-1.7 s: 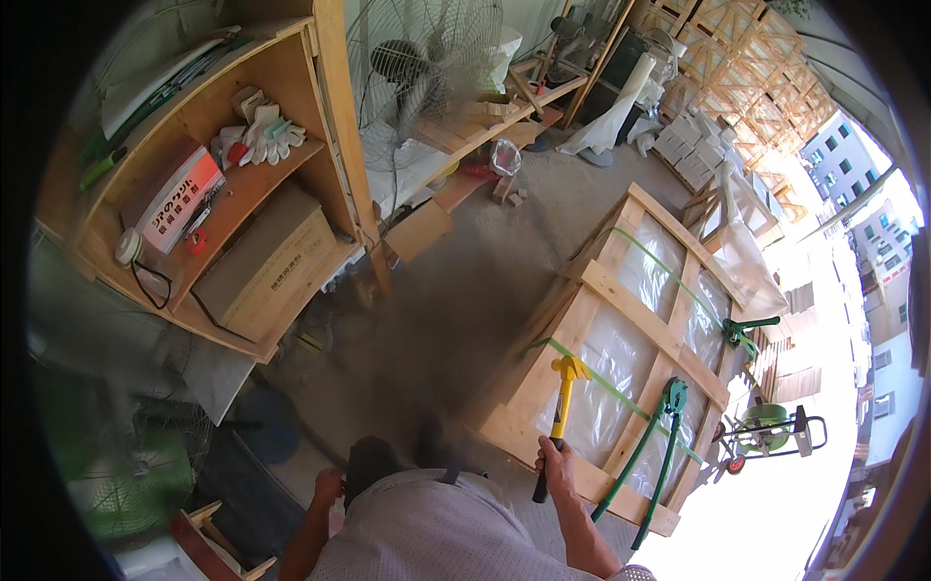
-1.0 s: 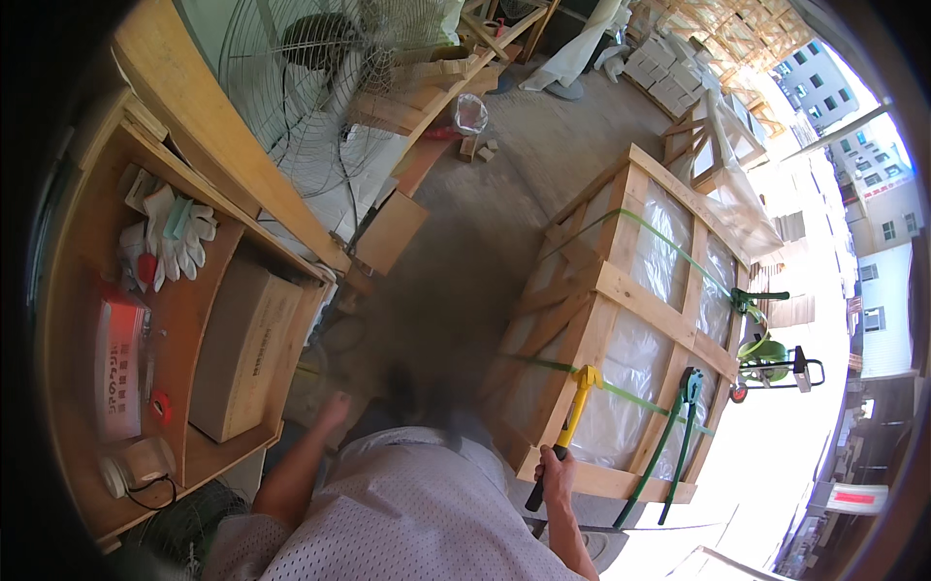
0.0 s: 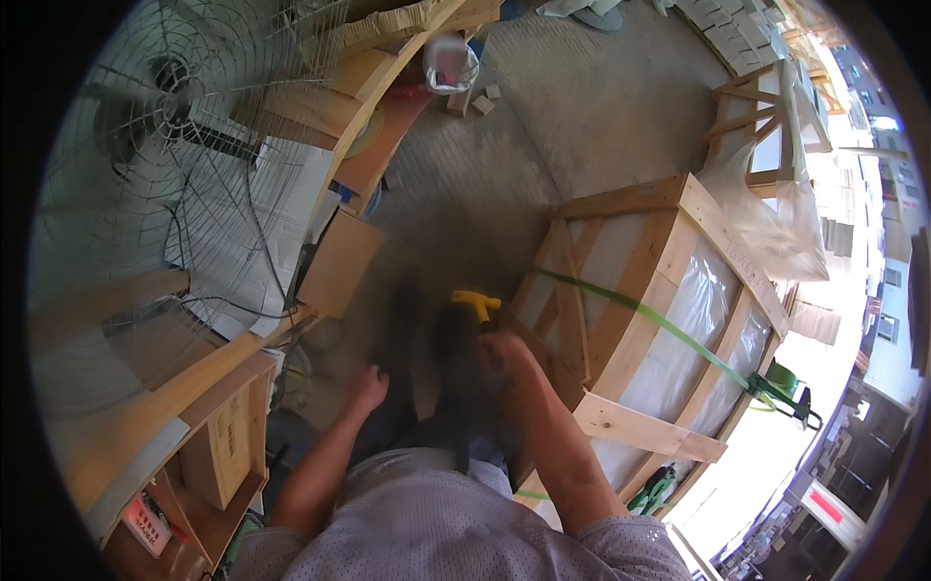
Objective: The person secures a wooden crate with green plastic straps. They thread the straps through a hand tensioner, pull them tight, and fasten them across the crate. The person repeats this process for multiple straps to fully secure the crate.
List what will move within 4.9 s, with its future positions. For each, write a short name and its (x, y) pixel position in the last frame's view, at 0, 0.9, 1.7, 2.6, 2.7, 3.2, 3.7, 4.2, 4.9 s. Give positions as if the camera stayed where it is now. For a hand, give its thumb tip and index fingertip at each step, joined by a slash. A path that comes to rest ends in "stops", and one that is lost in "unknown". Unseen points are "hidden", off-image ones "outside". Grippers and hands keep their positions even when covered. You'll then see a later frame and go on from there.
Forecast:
yellow claw hammer with black grip: (482, 314) (522, 285) (458, 297) (604, 408) (598, 407) (616, 379) (606, 385) (608, 451) (659, 432)
left hand: (384, 375)/(376, 370) (407, 353)/(390, 331) (388, 337)/(377, 331) (413, 284)/(403, 283) (416, 286)/(407, 286) (420, 306)/(410, 303) (412, 301)/(402, 299) (454, 307)/(444, 297) (467, 282)/(457, 268)
right hand: (478, 346)/(483, 351) (534, 292)/(536, 296) (463, 331)/(470, 344) (567, 447)/(548, 439) (558, 439)/(540, 438) (582, 418)/(567, 425) (568, 435)/(557, 441) (566, 466)/(559, 470) (559, 437)/(543, 426)

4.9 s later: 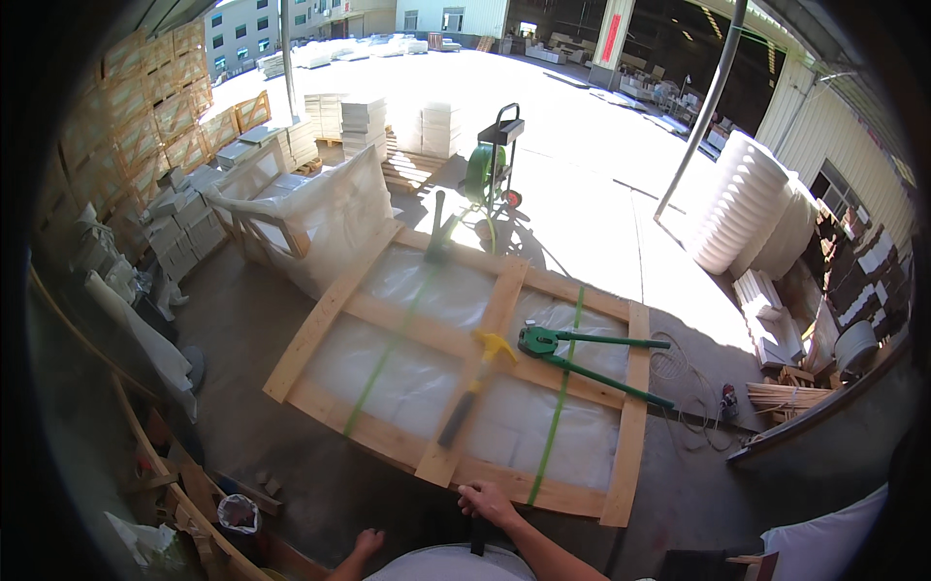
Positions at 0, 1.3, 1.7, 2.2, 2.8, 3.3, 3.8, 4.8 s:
left hand: (384, 531)/(378, 535) (615, 490)/(616, 474) (605, 479)/(609, 457) (603, 489)/(609, 464) (666, 432)/(664, 421) (697, 388)/(694, 384) (687, 326)/(684, 325) (637, 281)/(634, 284)
right hand: (461, 486)/(460, 494) outside outside (692, 538)/(687, 540) (693, 522)/(691, 525) (721, 432)/(719, 436) (706, 402)/(704, 407) (656, 278)/(657, 283)

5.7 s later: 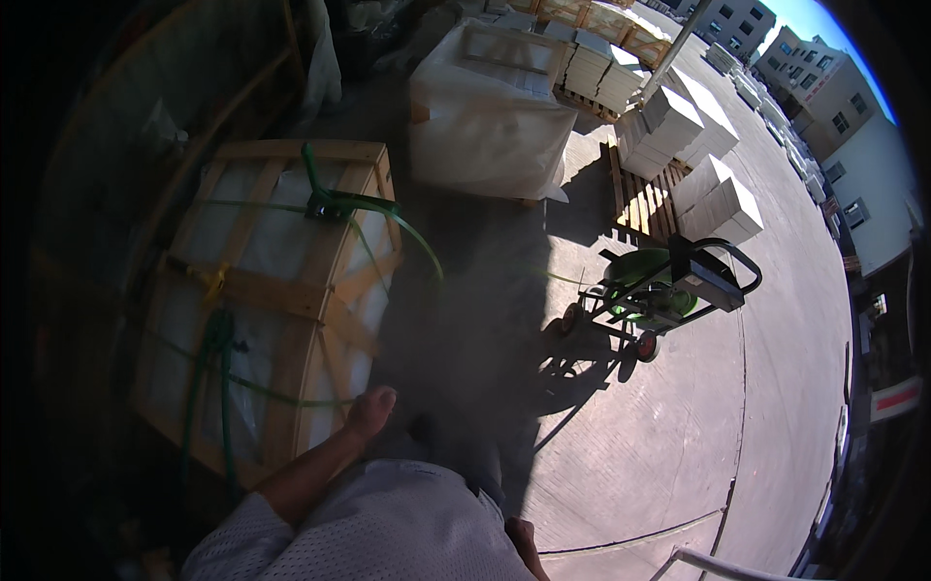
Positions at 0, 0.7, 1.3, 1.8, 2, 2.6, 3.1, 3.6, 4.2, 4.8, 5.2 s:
green hand strap tensioner: (336, 205) (336, 205) (336, 205) (330, 207) (334, 204) (324, 200) (321, 199) (317, 199) (295, 189) (307, 196) (302, 197)
green plastic strap: (255, 205) (255, 205) (255, 205) (255, 205) (252, 210) (251, 209) (251, 209) (247, 212) (235, 202) (243, 207) (243, 210)
left hand: (392, 398)/(393, 396) (398, 306)/(406, 311) (380, 235)/(393, 240) (382, 215)/(388, 216) (376, 210)/(383, 212) (374, 206)/(388, 209) (375, 200)/(388, 206) (379, 203)/(387, 210) (354, 184)/(364, 187) (378, 203)/(387, 206) (378, 199)/(391, 204)
right hand: (504, 519)/(504, 522) (520, 267)/(517, 271) (361, 159)/(356, 158) (326, 186)/(319, 185) (340, 181)/(333, 184) (322, 168)/(316, 171) (326, 168)/(323, 174) (277, 165)/(273, 168) (302, 162)/(296, 162) (297, 164)/(293, 167) (274, 165)/(271, 169)

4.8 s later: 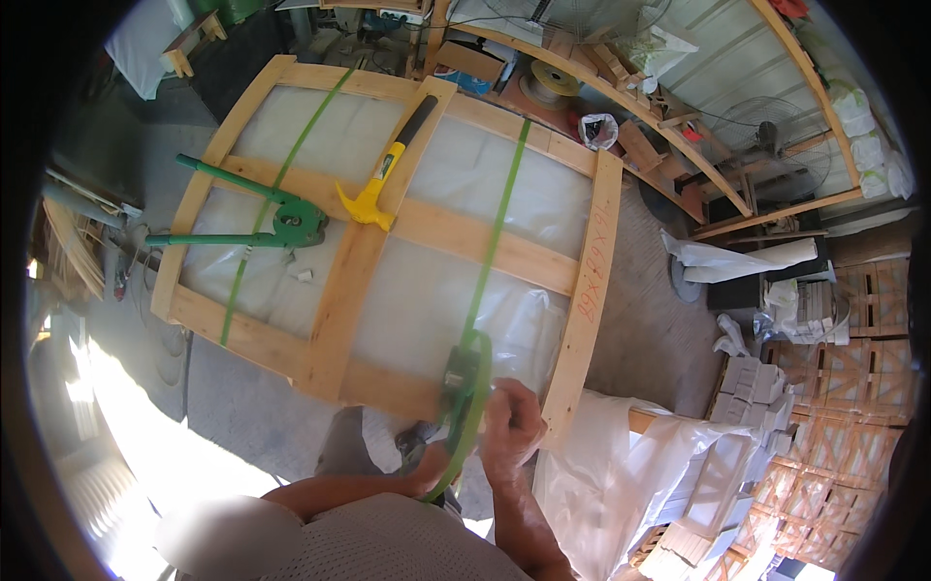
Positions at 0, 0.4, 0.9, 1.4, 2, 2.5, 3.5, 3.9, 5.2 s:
green hand strap tensioner: (464, 385) (464, 375) (460, 397) (457, 419) (462, 399) stops
small metal strap seal: (304, 275) (304, 275) (304, 275) hidden hidden hidden (509, 328) (499, 329) (461, 325)
left hand: (468, 450)/(463, 460) (476, 448)/(466, 463) (472, 440)/(467, 450) (334, 380)/(342, 383) (315, 273)/(313, 264) (308, 262)/(307, 260) (497, 351)/(513, 321) (450, 320)/(449, 315) (450, 339)/(453, 343)
right hand: (499, 395)/(497, 385) (514, 340)/(510, 331) (513, 346)/(507, 337) (494, 373)/(489, 363) (462, 447)/(460, 442) (465, 447)/(464, 442) (514, 347)/(501, 338) (505, 327)/(496, 324) (463, 325)/(463, 332)

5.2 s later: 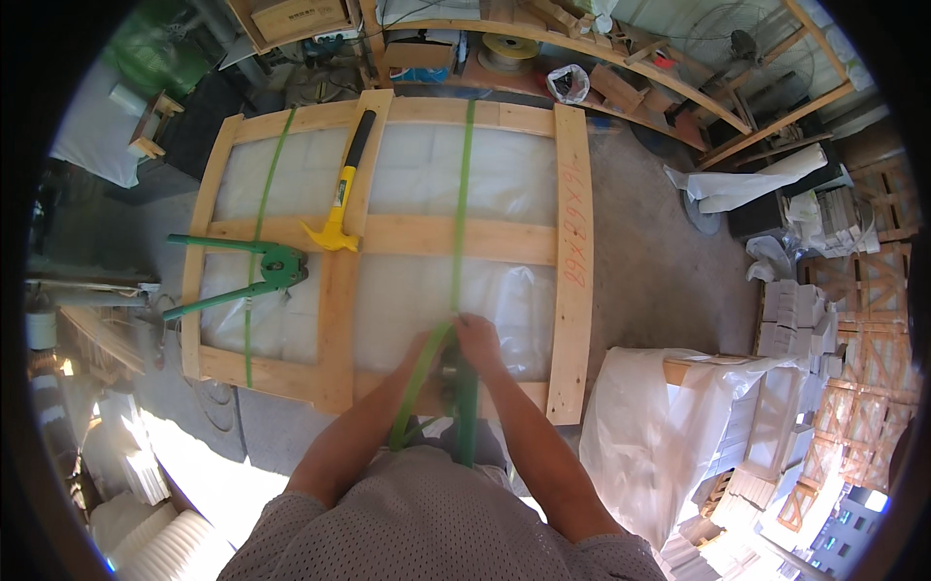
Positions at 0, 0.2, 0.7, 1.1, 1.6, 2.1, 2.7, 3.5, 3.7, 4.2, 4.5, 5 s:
long-handled green strap crimper: (262, 267) (262, 267) (262, 267) (262, 267) (262, 267) (283, 267) (234, 287) (446, 294) (457, 306) (472, 311) (472, 312) (464, 318)
green plastic strap: (461, 225) (463, 218) (463, 209) (470, 205) (478, 209) (469, 211) (462, 208) stops
left hand: (449, 334)/(454, 336) (448, 331)/(457, 334) (449, 326)/(463, 334) (454, 327)/(465, 330) (286, 305)/(297, 308) (228, 285)/(237, 289) (196, 236)/(196, 261) (309, 205)/(314, 245) (315, 234)/(321, 265) (313, 246)/(321, 278) (318, 253)/(326, 281) (323, 284)/(335, 302)
right hand: (455, 318)/(459, 324) (452, 316)/(460, 324) (456, 314)/(460, 321) (462, 315)/(466, 316) (490, 303)/(484, 305) (465, 326)/(460, 325) (466, 283)/(470, 272) (606, 250)/(590, 278) (596, 273)/(579, 298) (597, 286)/(579, 312) (597, 294)/(578, 318) (585, 306)/(569, 327)

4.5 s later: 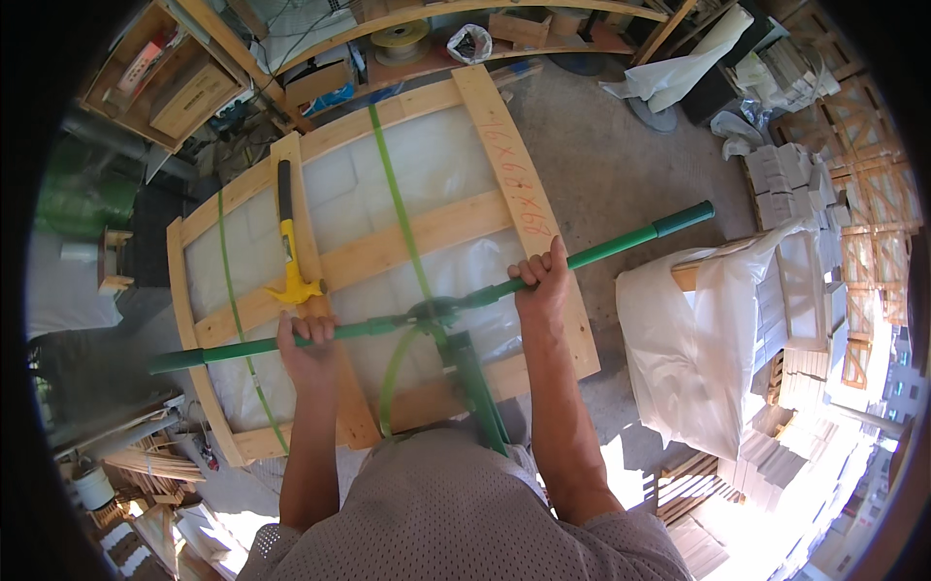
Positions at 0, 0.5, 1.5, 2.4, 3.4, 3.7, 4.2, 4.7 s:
long-handled green strap crimper: (432, 312) (432, 319) (412, 344) (393, 414) (454, 396) (427, 433) (465, 437) (534, 448)
left hand: (283, 315)/(301, 336) (304, 339)/(321, 349) (175, 375)/(186, 382) (138, 378)/(153, 395) (141, 377)/(155, 383) (143, 396)/(158, 387) (142, 410)/(161, 419) (154, 489)/(181, 497)
right hand: (561, 239)/(551, 270) (555, 255)/(548, 282) (687, 212)/(678, 228) (718, 195)/(706, 205) (752, 182)/(745, 223) (772, 216)/(751, 247) (787, 294)/(750, 305) (679, 424)/(679, 411)

